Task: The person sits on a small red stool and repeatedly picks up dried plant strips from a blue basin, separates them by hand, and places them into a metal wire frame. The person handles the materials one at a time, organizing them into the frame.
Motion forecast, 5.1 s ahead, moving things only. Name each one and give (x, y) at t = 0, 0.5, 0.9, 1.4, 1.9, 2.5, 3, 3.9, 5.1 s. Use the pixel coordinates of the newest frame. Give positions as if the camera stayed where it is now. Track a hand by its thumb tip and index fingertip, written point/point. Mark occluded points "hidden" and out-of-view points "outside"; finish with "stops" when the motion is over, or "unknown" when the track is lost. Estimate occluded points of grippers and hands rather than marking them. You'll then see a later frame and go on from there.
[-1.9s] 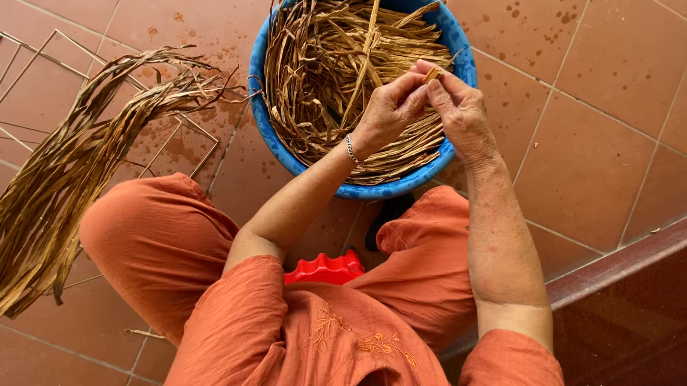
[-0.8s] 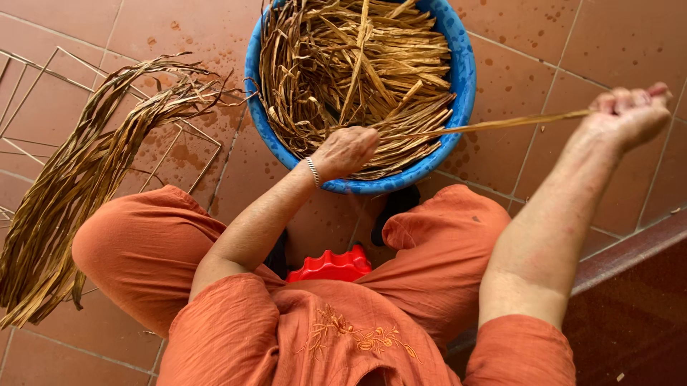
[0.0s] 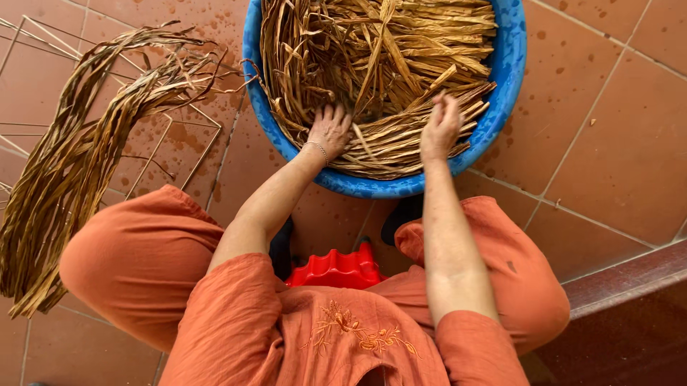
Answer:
bunch of dried plant strips: (413, 120) (396, 117) (466, 115) (440, 119) (491, 69) (497, 71) (535, 102) (513, 92) (510, 72)
left hand: (350, 133)/(353, 106) (342, 123)/(338, 120) (376, 115)/(378, 118) (408, 106)/(408, 99) (443, 105)/(447, 83) (475, 87)/(467, 86) (411, 129)/(403, 134) (378, 96)/(390, 83) (493, 64)/(486, 71)
right hand: (437, 90)/(434, 89) (414, 100)/(412, 94) (488, 78)/(481, 75) (453, 87)/(447, 89) (495, 45)/(487, 39) (546, 18)/(524, 24) outside (624, 39)/(600, 32) (529, 36)/(502, 46)

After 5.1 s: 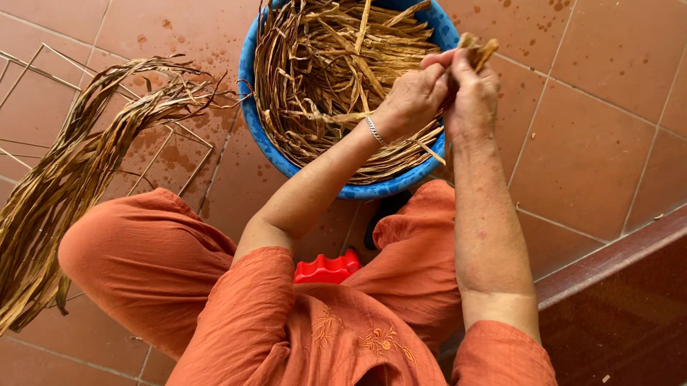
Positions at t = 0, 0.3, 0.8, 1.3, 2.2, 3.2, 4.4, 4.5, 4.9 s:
bunch of dried plant strips: (456, 80) (466, 104) (479, 111) (477, 127) (493, 137) (463, 100) (486, 115) (477, 114) (473, 85)
left hand: (444, 78)/(440, 85) (436, 125)/(427, 127) (359, 142)/(352, 145) (310, 145)/(313, 142) (336, 80)/(339, 63) (410, 107)/(413, 95) (357, 102)/(352, 69) (401, 96)/(402, 65) (459, 85)/(456, 87)
right hand: (465, 49)/(447, 57) (545, 46)/(529, 48) (622, 63)/(610, 66) (653, 90)/(647, 109) (582, 63)/(574, 87) (474, 47)/(469, 35) (529, 53)/(530, 51) (502, 54)/(502, 50) (499, 42)/(484, 50)

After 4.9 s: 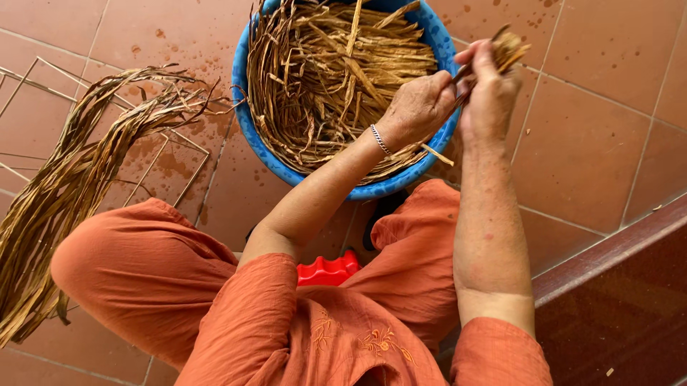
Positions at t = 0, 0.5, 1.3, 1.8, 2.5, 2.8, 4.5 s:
bunch of dried plant strips: (464, 84) (482, 110) (484, 144) (472, 127) (443, 80) (451, 90) hidden
left hand: (450, 84)/(447, 86) (403, 144)/(397, 147) (304, 152)/(308, 148) (361, 127)/(369, 106) (429, 69)/(436, 60) (444, 76)/(440, 80) (304, 137)/(306, 133)
right hand: (488, 40)/(473, 48) (582, 55)/(568, 54) (595, 79)/(579, 83) (515, 60)/(504, 69) (443, 58)/(433, 47) (463, 52)/(448, 52) unknown

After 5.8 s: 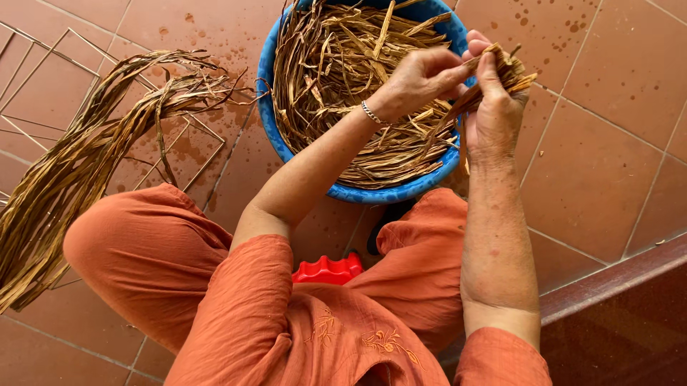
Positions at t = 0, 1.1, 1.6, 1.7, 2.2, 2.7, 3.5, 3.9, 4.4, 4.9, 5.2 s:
bunch of dried plant strips: (470, 99) (497, 131) (492, 139) (496, 147) (518, 155) (534, 152) (533, 162) (511, 149) (484, 122) (493, 115) (513, 126)
left hand: (465, 68)/(466, 69) (364, 139)/(355, 140) (310, 130)/(310, 128) (299, 128)/(304, 127) (374, 123)/(380, 119) (411, 127)/(412, 126) (405, 134)/(414, 122) (413, 100)/(412, 99) (461, 111)/(466, 97) (462, 105)/(457, 111) (396, 138)/(390, 145)
right hand: (490, 54)/(476, 47) (670, 102)/(661, 114) unknown

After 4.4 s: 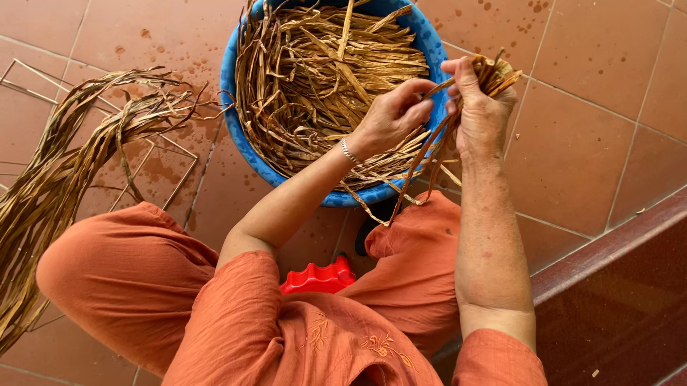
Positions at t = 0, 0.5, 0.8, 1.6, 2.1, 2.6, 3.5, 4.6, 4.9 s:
bunch of dried plant strips: (451, 116) (459, 108) (482, 116) (487, 137) (491, 141) (454, 142) (460, 102) (465, 104) (475, 150)
left hand: (427, 107)/(431, 93) (427, 101)/(424, 107) (369, 139)/(364, 146) (306, 142)/(304, 141) (369, 141)/(369, 134) (367, 91)/(359, 89) (354, 113)/(360, 112) (252, 108)/(257, 108) (238, 83)/(240, 80)
right hand: (463, 61)/(456, 66) (514, 45)/(496, 53) (625, 58)/(601, 58) (619, 85)/(586, 89) (591, 85)/(564, 94) (473, 70)/(463, 84) (488, 46)/(489, 34) (479, 51)/(466, 54) (483, 62)/(478, 81)

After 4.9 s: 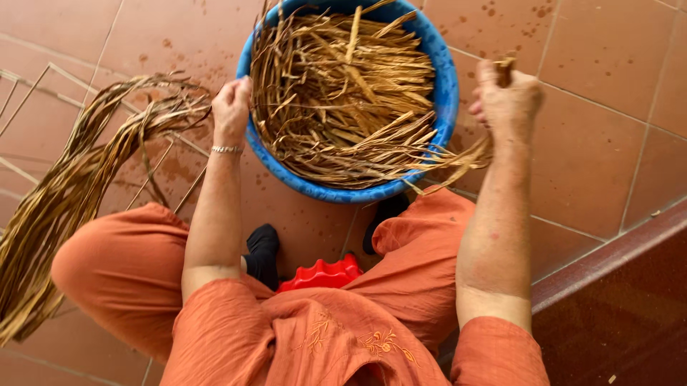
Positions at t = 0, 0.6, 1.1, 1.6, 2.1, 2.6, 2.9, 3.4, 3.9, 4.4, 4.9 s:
bunch of dried plant strips: (480, 145) (427, 129) (438, 109) (439, 116) (450, 107) (477, 131) (490, 152) (500, 148) (479, 150) (470, 99) (471, 97)
left hand: (252, 85)/(254, 82) (359, 48)/(365, 23) (399, 91)/(418, 58) (405, 101)/(426, 80) (419, 107)/(414, 123) (321, 143)/(320, 152) (305, 156)/(302, 157) (388, 125)/(391, 123) (410, 80)/(406, 81) (460, 81)/(458, 82) (464, 79)/(458, 79)
right hand: (485, 59)/(481, 78) (404, 85)/(399, 85) (455, 51)/(445, 38) (439, 57)/(436, 60) (522, 36)/(519, 45) (635, 98)/(634, 116) (567, 90)/(557, 96) (555, 86)/(542, 96) (494, 81)/(490, 83) (477, 60)/(464, 54) (492, 50)/(471, 60)

